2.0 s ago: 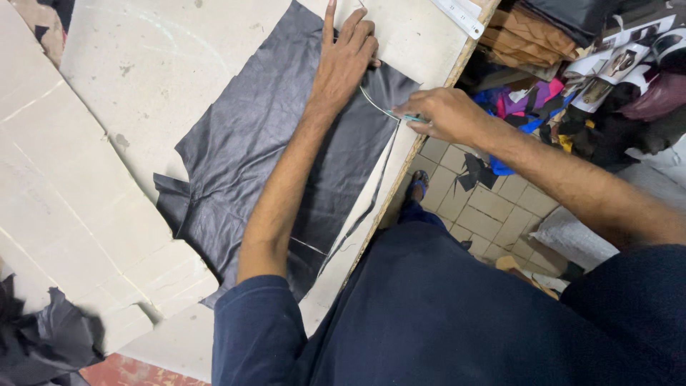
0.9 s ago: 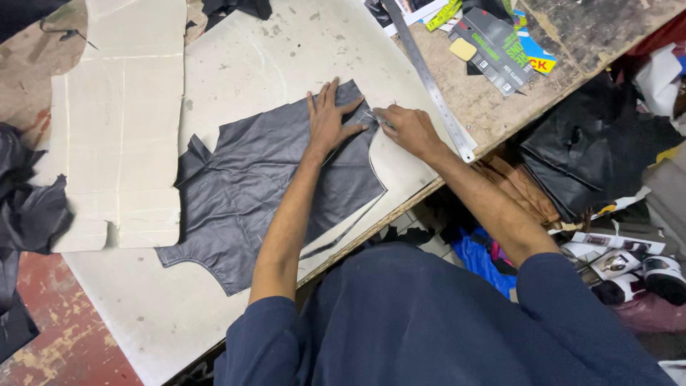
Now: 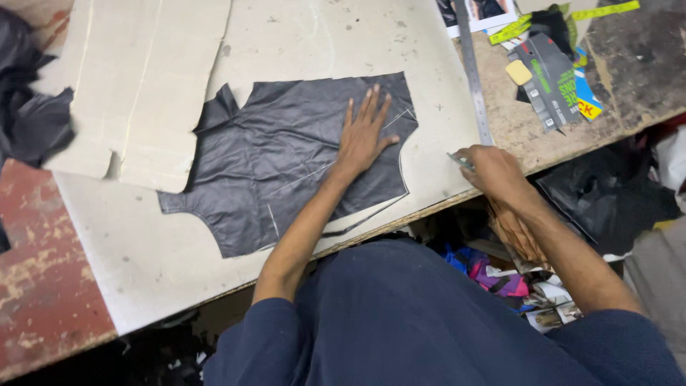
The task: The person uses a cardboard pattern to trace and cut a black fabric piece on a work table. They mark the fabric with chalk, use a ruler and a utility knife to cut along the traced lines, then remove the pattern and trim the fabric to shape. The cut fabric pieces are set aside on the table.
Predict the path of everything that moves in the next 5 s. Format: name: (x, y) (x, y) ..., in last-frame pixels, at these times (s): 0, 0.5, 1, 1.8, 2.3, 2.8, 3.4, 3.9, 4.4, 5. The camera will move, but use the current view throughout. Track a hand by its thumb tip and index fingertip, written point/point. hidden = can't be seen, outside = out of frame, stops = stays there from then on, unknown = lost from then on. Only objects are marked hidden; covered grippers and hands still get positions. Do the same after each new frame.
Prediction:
teal utility knife: (462, 162) (304, 175) (284, 184) (299, 177) (358, 145) (392, 119) (437, 85) (472, 94) (273, 215) (287, 251)
left hand: (402, 141)/(388, 89) (275, 214)/(239, 164) (284, 204)/(260, 165) (278, 201)/(266, 168) (276, 203)/(266, 172) (275, 204)/(263, 173) (276, 203)/(264, 171) (262, 188)/(264, 162) (262, 193)/(253, 158) (256, 185)/(295, 181)
right hand: (463, 169)/(456, 154) (303, 178)/(297, 172) (282, 185)/(272, 183) (294, 183)/(281, 181) (346, 152)/(338, 154) (383, 122)/(375, 128) (436, 80)/(431, 81) (477, 104)/(471, 92) (276, 214)/(273, 198) (290, 252)/(285, 232)

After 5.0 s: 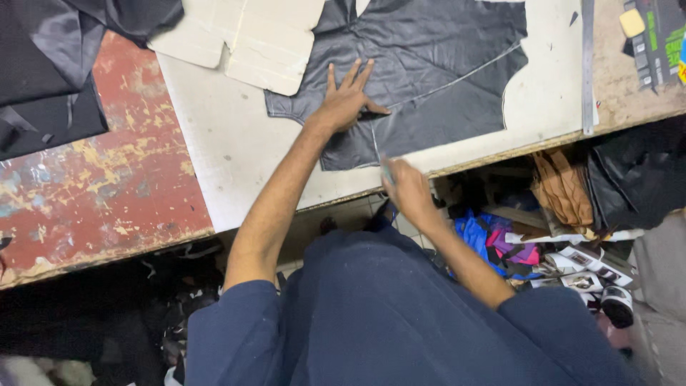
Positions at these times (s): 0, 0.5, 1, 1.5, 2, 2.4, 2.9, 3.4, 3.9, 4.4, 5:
teal utility knife: (387, 172) (514, 98) (503, 104) (496, 25) (476, 60) (454, 74) (391, 94) (491, 51) (579, 27) stops
matte black cut leather panel: (445, 113) (445, 113) (448, 117) (410, 62) (412, 55) (437, 47) (398, 62) (401, 63) (447, 31) (438, 57) (387, 57)
beige cardboard pattern: (257, 38) (257, 38) (257, 38) (257, 38) outside outside outside stops
left hand: (347, 107)/(389, 107) (307, 62)/(288, 40) (476, 151)/(449, 92) (361, 83)/(347, 71) (298, 71)/(292, 56) (254, 50)/(257, 44) (270, 47)/(267, 31) (400, 90)/(397, 58) (481, 74)/(434, 60) (383, 97)/(352, 68) (260, 77)/(249, 51)
right hand: (382, 175)/(382, 155) (498, 105)/(515, 112) (492, 111)/(491, 115) (477, 44)/(479, 14) (481, 68)/(476, 43) (460, 80)/(446, 57) (400, 96)/(383, 76) (489, 59)/(494, 37) (478, 58)/(481, 40) (420, 119)/(390, 84) (375, 119)/(348, 78)

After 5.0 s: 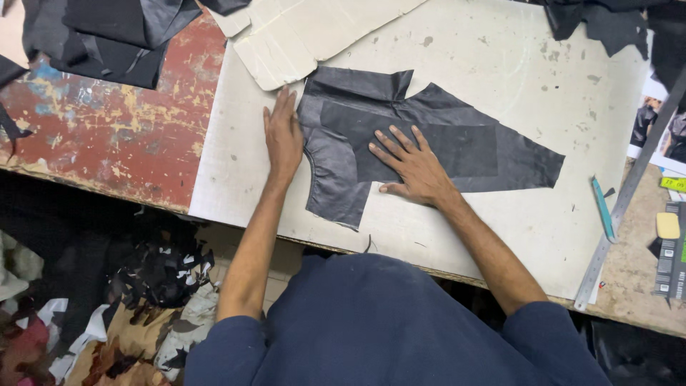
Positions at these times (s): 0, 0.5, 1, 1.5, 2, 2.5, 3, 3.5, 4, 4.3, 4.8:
large shiny black leather piece: (402, 120) (403, 121) (402, 119) (426, 120) (407, 117) (406, 121) (399, 119) (396, 126) stops
matte black cut leather panel: (413, 148) (418, 154) (456, 169) (460, 174) (454, 162) (452, 160) (440, 159) (442, 161) (437, 154) stops
left hand: (295, 111)/(297, 88) (322, 108)/(306, 98) (326, 119)/(301, 107) (362, 170)/(371, 156) (315, 104)/(313, 86) (324, 74)/(321, 68) (337, 73)/(328, 55) (410, 171)/(410, 138) (405, 172)/(399, 136) (404, 172)/(399, 137) (394, 160)/(388, 135)
right hand: (377, 194)/(371, 148) (386, 203)/(380, 154) (415, 215)/(413, 167) (417, 216)/(415, 168) (411, 206)/(408, 158) (408, 202)/(407, 154) (413, 205)/(411, 156) (452, 199)/(472, 158) (496, 205)/(514, 186) (501, 204)/(517, 188) (514, 201)/(518, 190)

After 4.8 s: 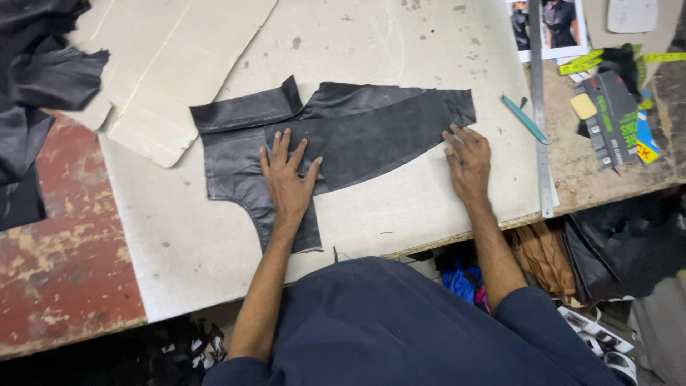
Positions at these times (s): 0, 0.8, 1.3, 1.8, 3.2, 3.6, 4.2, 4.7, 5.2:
matte black cut leather panel: (359, 139) (370, 135) (371, 134) (358, 141) (315, 153) stops
left hand: (321, 163)/(305, 143) (308, 196)/(302, 179) (377, 241)/(382, 222) (315, 173)/(294, 149) (261, 174)/(226, 148) (259, 168)/(248, 152) (277, 168)/(249, 151) (276, 167)/(243, 148) (275, 169)/(241, 147)
right hand: (444, 147)/(444, 134) (444, 143)/(445, 132) (443, 146)/(444, 130) (419, 160)/(423, 138) (391, 192)/(394, 163) (391, 194)/(393, 165) (389, 190)/(389, 163) (391, 184)/(390, 159) (393, 181)/(392, 155)

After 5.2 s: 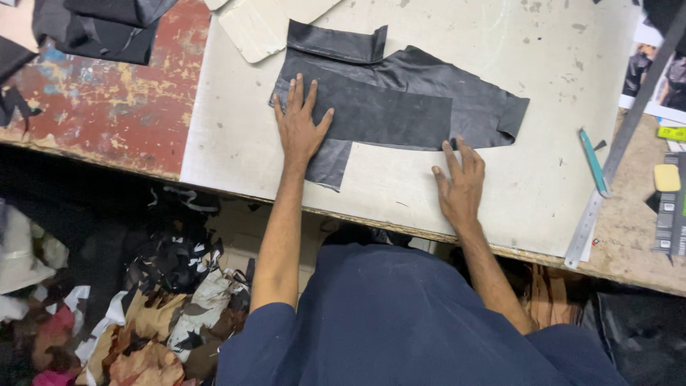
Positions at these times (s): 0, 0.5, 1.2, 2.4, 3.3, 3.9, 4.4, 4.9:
teal utility knife: (594, 163) (594, 163) (584, 152) (461, 122) (452, 186) (432, 167) (426, 150) (420, 145)
left hand: (334, 109)/(315, 77) (334, 110)/(314, 80) (414, 133)/(418, 111) (440, 137)/(448, 102) (441, 148)/(453, 104) (347, 111)/(373, 107) (339, 120)/(372, 115) (331, 122)/(371, 117)
right hand: (433, 169)/(444, 144) (430, 171)/(441, 147) (581, 154)/(588, 148) (454, 123)/(462, 103) (445, 198)/(451, 177) (432, 174)/(432, 161) (423, 155)/(428, 140) (419, 152)/(425, 138)

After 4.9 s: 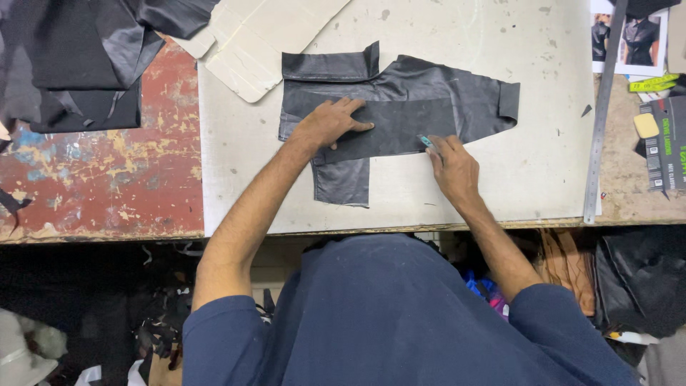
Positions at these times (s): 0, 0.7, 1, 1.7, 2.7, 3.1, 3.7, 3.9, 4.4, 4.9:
teal utility knife: (430, 145) (438, 156) (441, 154) (355, 165) (439, 146) (522, 129) (490, 136) (464, 142) (450, 139) (449, 139)
left hand: (337, 141)/(376, 128) (345, 131)/(370, 125) (347, 131)/(370, 126) (329, 150)/(372, 126) (320, 157)/(370, 128) (320, 157)/(369, 128) (314, 140)/(360, 117) (316, 128)/(334, 96) (330, 135)/(317, 113) (324, 127)/(306, 103)
right hand: (429, 151)/(432, 137) (433, 160)/(438, 142) (437, 158)/(443, 138) (346, 164)/(340, 159) (425, 154)/(414, 150) (502, 137)/(491, 130) (494, 143)/(494, 135) (468, 149)/(465, 139) (441, 148)/(443, 129) (440, 148)/(440, 130)

